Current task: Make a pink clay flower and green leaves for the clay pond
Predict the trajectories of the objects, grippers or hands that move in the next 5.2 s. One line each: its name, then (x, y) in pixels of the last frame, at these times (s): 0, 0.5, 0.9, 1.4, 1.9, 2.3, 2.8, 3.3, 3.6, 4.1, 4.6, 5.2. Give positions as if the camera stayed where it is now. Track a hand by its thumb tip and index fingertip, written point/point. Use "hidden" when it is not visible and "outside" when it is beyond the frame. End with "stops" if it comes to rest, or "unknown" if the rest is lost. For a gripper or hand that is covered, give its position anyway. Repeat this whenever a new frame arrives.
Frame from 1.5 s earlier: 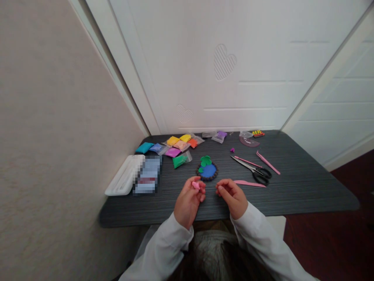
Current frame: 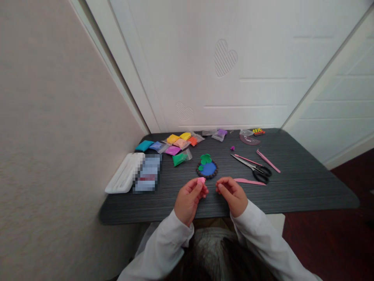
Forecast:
large pink clay lump: (202, 181) (201, 182) (211, 186) (210, 188) (211, 189) (211, 188) (202, 185) (203, 186) (200, 185) (196, 181) stops
left hand: (202, 183)/(205, 180) (198, 180)/(203, 194) (210, 188)/(215, 189) (210, 189)/(213, 187) (210, 190)/(212, 187) (211, 193)/(214, 183) (205, 186)/(204, 184) (203, 184)/(206, 181) (201, 185)/(203, 176) (198, 181)/(200, 176) (188, 179)/(190, 194) (192, 180)/(196, 183)
right hand: (220, 185)/(218, 184) (220, 185)/(218, 184) (215, 191)/(212, 184) (214, 193)/(211, 188) (215, 191)/(213, 191) (217, 190)/(213, 189) (219, 187)/(214, 185) stops

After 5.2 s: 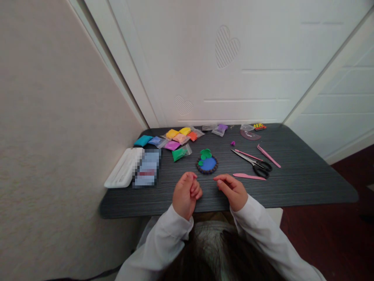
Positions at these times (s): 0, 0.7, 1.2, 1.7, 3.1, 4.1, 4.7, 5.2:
large pink clay lump: (195, 176) (193, 175) (191, 186) (192, 185) (188, 188) (208, 183) (207, 183) (202, 180)
left hand: (191, 174)/(195, 178) (196, 175)/(198, 170) (189, 175)/(191, 190) (192, 174)/(196, 182) (186, 173)/(191, 191) (209, 184)/(212, 185) (211, 185)/(210, 184) (207, 180)/(205, 179)
right hand: (218, 182)/(214, 180) (219, 182)/(214, 180) (219, 182)/(214, 180) (219, 182)/(214, 181) (219, 182)/(214, 180) (213, 189)/(210, 182) (213, 190)/(210, 185) (227, 178)/(228, 179)

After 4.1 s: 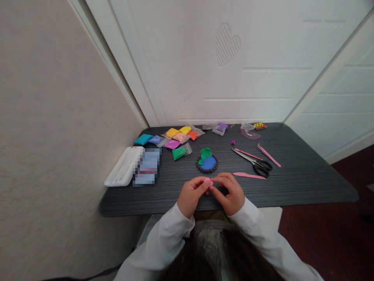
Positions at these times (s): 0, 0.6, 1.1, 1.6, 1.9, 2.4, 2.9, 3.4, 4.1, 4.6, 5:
large pink clay lump: (209, 182) (207, 182) (202, 179) (206, 181) (202, 178) (204, 179) (206, 180) (202, 178) stops
small pink clay roll: hidden hidden hidden hidden (226, 173) (222, 175) (217, 181) (227, 175) (230, 179) (230, 176) (230, 173)
left hand: (210, 183)/(213, 184) (211, 184)/(210, 183) (207, 179)/(205, 178) (210, 183)/(209, 181) (204, 178)/(204, 177) (207, 180)/(206, 179) (210, 182)/(207, 180) (203, 177)/(202, 176) stops
right hand: (213, 188)/(210, 181) (213, 189)/(211, 184) (227, 177)/(229, 178) (213, 187)/(210, 185) (229, 173)/(227, 170) (227, 177)/(223, 171) (219, 181)/(218, 182) (230, 179)/(228, 168) (236, 170)/(230, 181) (230, 177)/(236, 178) (234, 170)/(230, 176)

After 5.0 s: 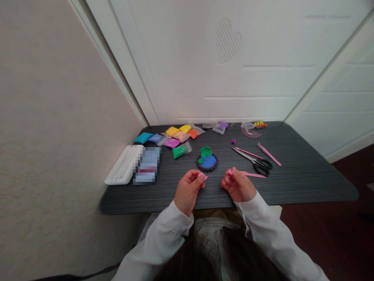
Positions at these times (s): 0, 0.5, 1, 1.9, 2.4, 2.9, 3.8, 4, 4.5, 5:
right hand: (234, 169)/(230, 174) (232, 171)/(238, 180) (227, 174)/(228, 167) (230, 172)/(228, 173) (227, 174)/(225, 173) (225, 177)/(226, 174) (230, 172)/(227, 174) (234, 170)/(234, 180) (235, 169)/(233, 178) (230, 172)/(229, 173)

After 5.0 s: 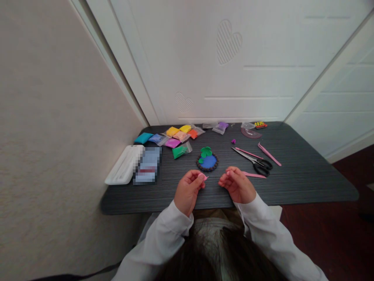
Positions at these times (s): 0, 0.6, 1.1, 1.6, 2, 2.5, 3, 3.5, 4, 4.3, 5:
large pink clay lump: (202, 176) (202, 176) (202, 176) (202, 176) (202, 176) (202, 177) (200, 176) (194, 176) (196, 176) (196, 176) (201, 177)
small pink clay roll: (228, 173) (227, 172) (229, 176) (231, 175) (233, 174) (229, 176) (218, 185) (215, 188) (211, 190) (210, 186) (214, 182)
left hand: (202, 176)/(202, 175) (202, 176)/(202, 176) (203, 176)/(202, 175) (203, 176)/(202, 176) (202, 176)/(202, 176) (202, 176)/(202, 176) (199, 175)/(199, 174) (193, 174)/(193, 173) (194, 174)/(194, 174) (195, 175)/(194, 174) (200, 178)/(199, 172)
right hand: (230, 173)/(229, 173) (230, 172)/(228, 172) (228, 177)/(234, 178) (232, 173)/(235, 181) (235, 169)/(233, 178) (228, 176)/(233, 176) (221, 188)/(216, 183) (220, 208)/(214, 187) (221, 209)/(213, 187) (221, 205)/(215, 184) (222, 191)/(219, 176)

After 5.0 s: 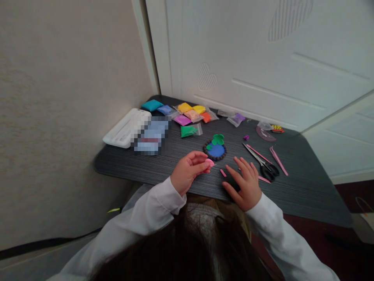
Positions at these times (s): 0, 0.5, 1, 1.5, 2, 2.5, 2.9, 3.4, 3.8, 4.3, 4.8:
large pink clay lump: (210, 163) (213, 168) (206, 162) (209, 165) (206, 160) (206, 161) (207, 162) (206, 162) (208, 162) (209, 163) (202, 161)
small pink clay piece: hidden hidden (225, 217) (215, 167) (245, 185) (211, 179) hidden hidden hidden (220, 179) (209, 176)
left hand: (209, 164)/(208, 157) (213, 169)/(214, 167) (208, 162)/(207, 161) (210, 166)/(209, 162) (206, 160)/(206, 158) (204, 158)/(205, 157) (205, 159)/(206, 158) (205, 159)/(205, 158) (207, 161)/(206, 158) (208, 162)/(207, 160) (202, 159)/(201, 154)
right hand: (226, 184)/(226, 168) (216, 174)/(213, 168) (229, 221)/(229, 219) (215, 180)/(214, 177) (255, 190)/(251, 179) (214, 184)/(211, 182) (206, 200)/(203, 183) (220, 201)/(222, 181) (221, 195)/(215, 185) (223, 185)/(221, 179) (210, 179)/(215, 175)

